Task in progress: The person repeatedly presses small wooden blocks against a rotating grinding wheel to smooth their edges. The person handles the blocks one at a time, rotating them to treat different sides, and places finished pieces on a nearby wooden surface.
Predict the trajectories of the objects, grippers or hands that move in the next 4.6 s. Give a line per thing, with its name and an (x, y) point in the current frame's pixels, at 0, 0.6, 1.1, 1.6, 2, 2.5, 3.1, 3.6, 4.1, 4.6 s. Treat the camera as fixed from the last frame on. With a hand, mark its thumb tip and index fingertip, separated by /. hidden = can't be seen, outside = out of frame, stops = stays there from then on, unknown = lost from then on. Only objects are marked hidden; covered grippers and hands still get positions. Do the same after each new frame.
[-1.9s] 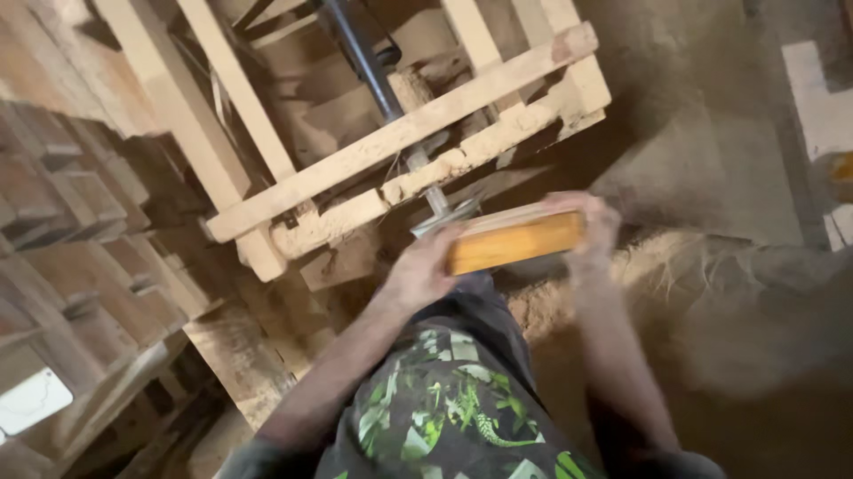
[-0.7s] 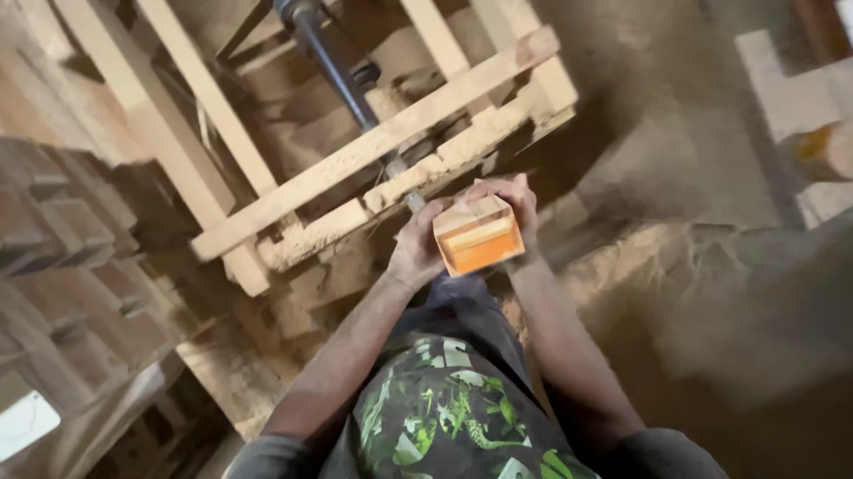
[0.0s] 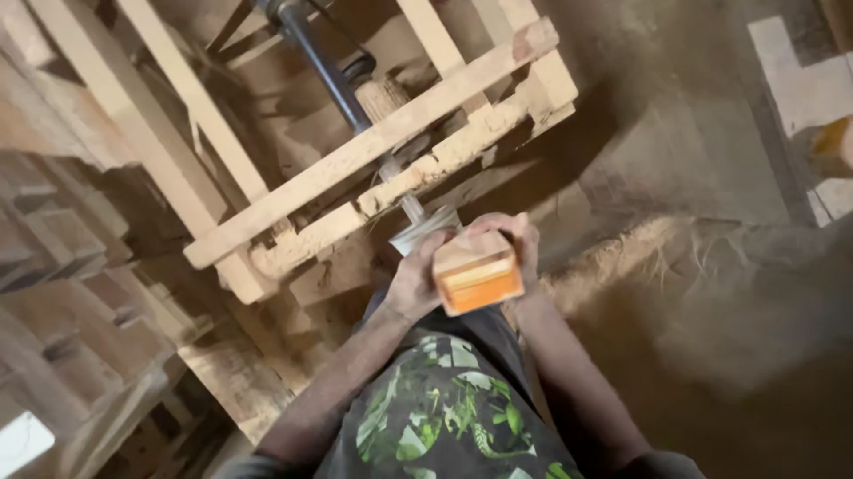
wooden block with white face: (476, 273) (464, 218) outside outside outside hidden hidden hidden hidden hidden
wooden block with white face: (21, 439) (21, 439) (21, 439) (21, 439) (21, 439) (21, 439) (63, 382) (348, 296) (502, 225) (549, 202)
left hand: (417, 231)/(439, 226) (457, 267)/(461, 223) (437, 222)/(420, 195) (450, 202)/(431, 180) (437, 204)/(420, 181) (154, 361)/(117, 376) (88, 416)/outside (344, 365)/(291, 294) (444, 299)/(411, 235) (512, 256)/(487, 204)
right hand: (512, 213)/(478, 229) (491, 233)/(490, 193) outside outside outside unknown

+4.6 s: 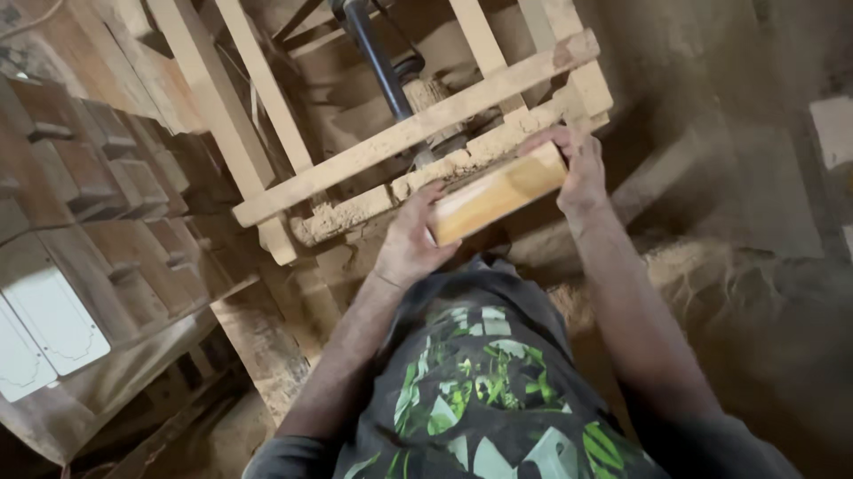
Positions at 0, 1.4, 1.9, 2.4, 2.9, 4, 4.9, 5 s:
wooden block with white face: (498, 194) (449, 258) (536, 230) (438, 283) (440, 264) (405, 284) (467, 290) (493, 291)
left hand: (460, 241)/(440, 188) (420, 308)/(393, 238) (502, 253)/(490, 200) (420, 252)/(438, 236) (439, 269)/(432, 236) (386, 317)/(369, 278) (451, 359)/(408, 261) (457, 369)/(417, 250)
right hand: (589, 126)/(532, 145) (527, 195)/(486, 215) (606, 187)/(545, 190) (479, 231)/(458, 234) (489, 208)/(450, 230) (451, 243)/(435, 251) (548, 219)/(512, 242) (568, 219)/(532, 241)

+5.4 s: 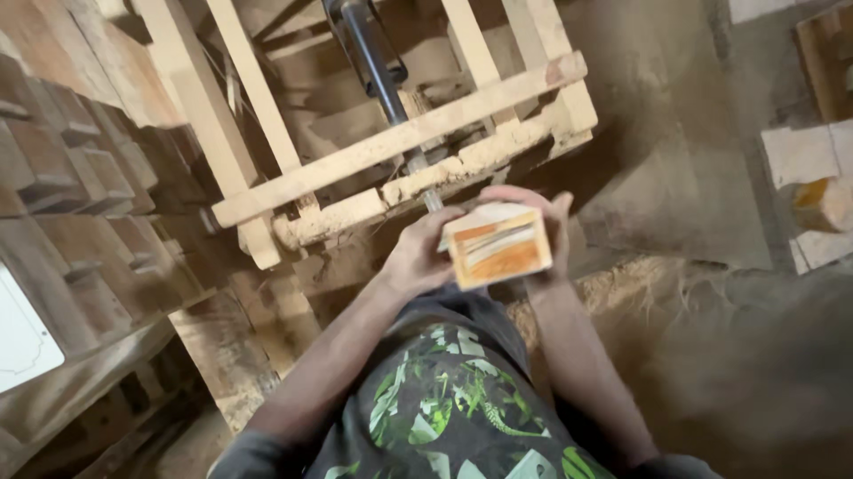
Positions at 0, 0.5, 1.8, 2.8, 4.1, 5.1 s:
wooden block with white face: (496, 245) (415, 265) (401, 273) (450, 274) (524, 236) outside
left hand: (471, 259)/(459, 212) (410, 246)/(412, 215) (411, 244)/(420, 228) (449, 249)/(451, 225) (498, 273)/(478, 241) (409, 216)/(390, 206)
right hand: (567, 202)/(505, 200) (459, 211)/(432, 220) (468, 209)/(441, 221) (481, 229)/(482, 215) (555, 236)/(538, 211) outside

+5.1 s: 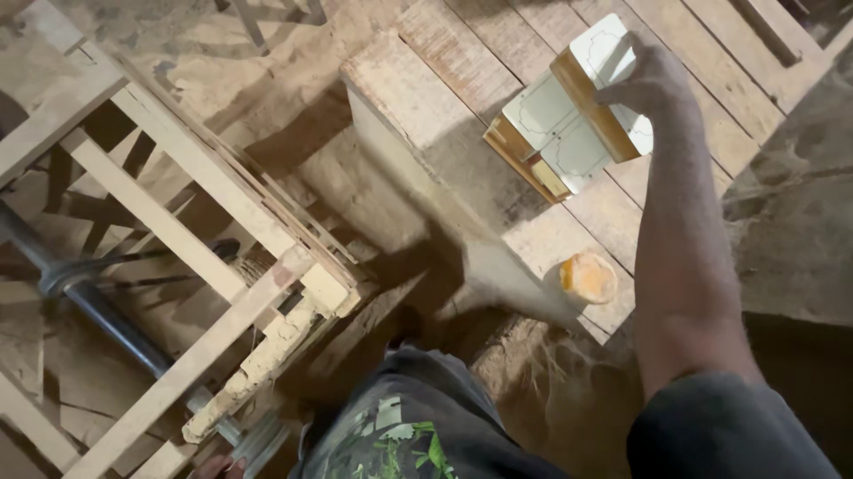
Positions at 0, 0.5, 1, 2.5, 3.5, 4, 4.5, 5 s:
wooden block with white face: (606, 88) (627, 112) stops
orange cylindrical wax block: (586, 277) (586, 277) (594, 284) (361, 408) (337, 402) (359, 401) (355, 400) (358, 406)
left hand: (243, 441)/(220, 441) (252, 447)/(239, 439) outside/(195, 478) outside outside outside outside outside
right hand: (599, 104)/(621, 45) (612, 205)/(665, 180) (592, 298)/(603, 275) (368, 388)/(371, 375) (341, 382)/(343, 369) (365, 379)/(365, 368) (358, 378)/(359, 368) (361, 385)/(362, 373)

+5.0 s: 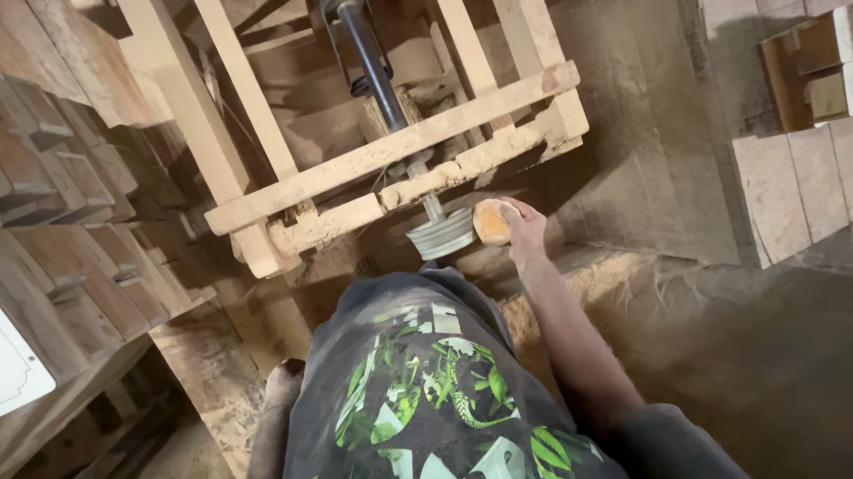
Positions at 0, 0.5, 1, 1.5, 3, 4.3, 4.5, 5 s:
wooden block with white face: (24, 362) (24, 362) (24, 362) (24, 362) outside (533, 199) (515, 199) (508, 215)
orange cylindrical wax block: (493, 221) (496, 224) (709, 197) hidden hidden (846, 149) stops
left hand: (310, 359)/(308, 357) (314, 353)/(311, 356) (327, 338)/(329, 333) (239, 325)/(239, 327) (63, 329)/(86, 320) (474, 231)/(469, 198) (460, 235)/(458, 200) (449, 246)/(445, 212)
right hand: (503, 204)/(503, 198) (496, 218)/(495, 210) (729, 200)/(718, 190) (593, 150)/(600, 146) (508, 171)/(515, 153) (608, 154)/(557, 170) (562, 166)/(539, 174) (505, 181)/(488, 192)

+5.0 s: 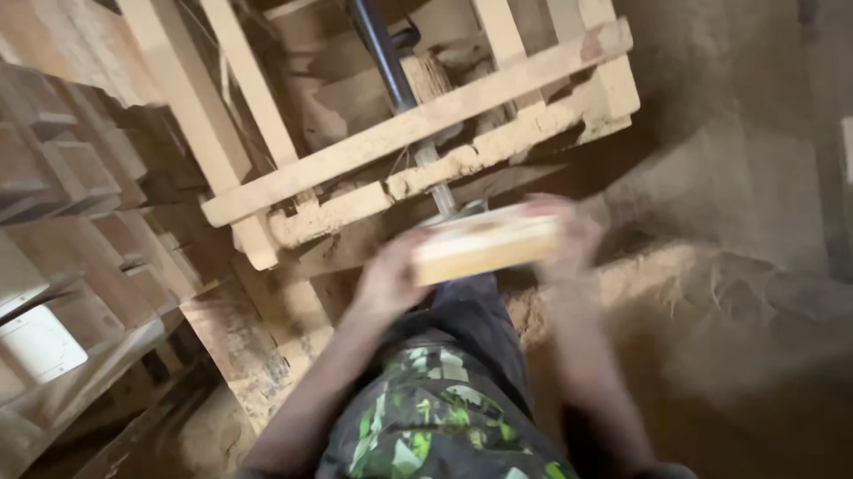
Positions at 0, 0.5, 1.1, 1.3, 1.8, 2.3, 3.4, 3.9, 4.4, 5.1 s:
wooden block with white face: (485, 245) (462, 269) (449, 250) (468, 286) (466, 250) (524, 213) (444, 252) (490, 244) (443, 265) (374, 244)
left hand: (430, 266)/(425, 231) (433, 323)/(425, 219) (415, 236)/(430, 212) (434, 261)/(451, 247) (408, 310)/(389, 244) (455, 245)/(457, 201) (410, 306)/(386, 236) (472, 265)/(457, 205) (421, 232)/(442, 219) (388, 278)/(379, 244)
right hand: (493, 200)/(476, 209) (531, 200)/(490, 213) (504, 206)/(466, 218) (504, 249)/(473, 252) (495, 204)/(456, 219) (595, 175)/(565, 172) (521, 200)/(487, 217) (574, 204)/(517, 197) (508, 209)/(468, 217) (435, 220)/(424, 205)

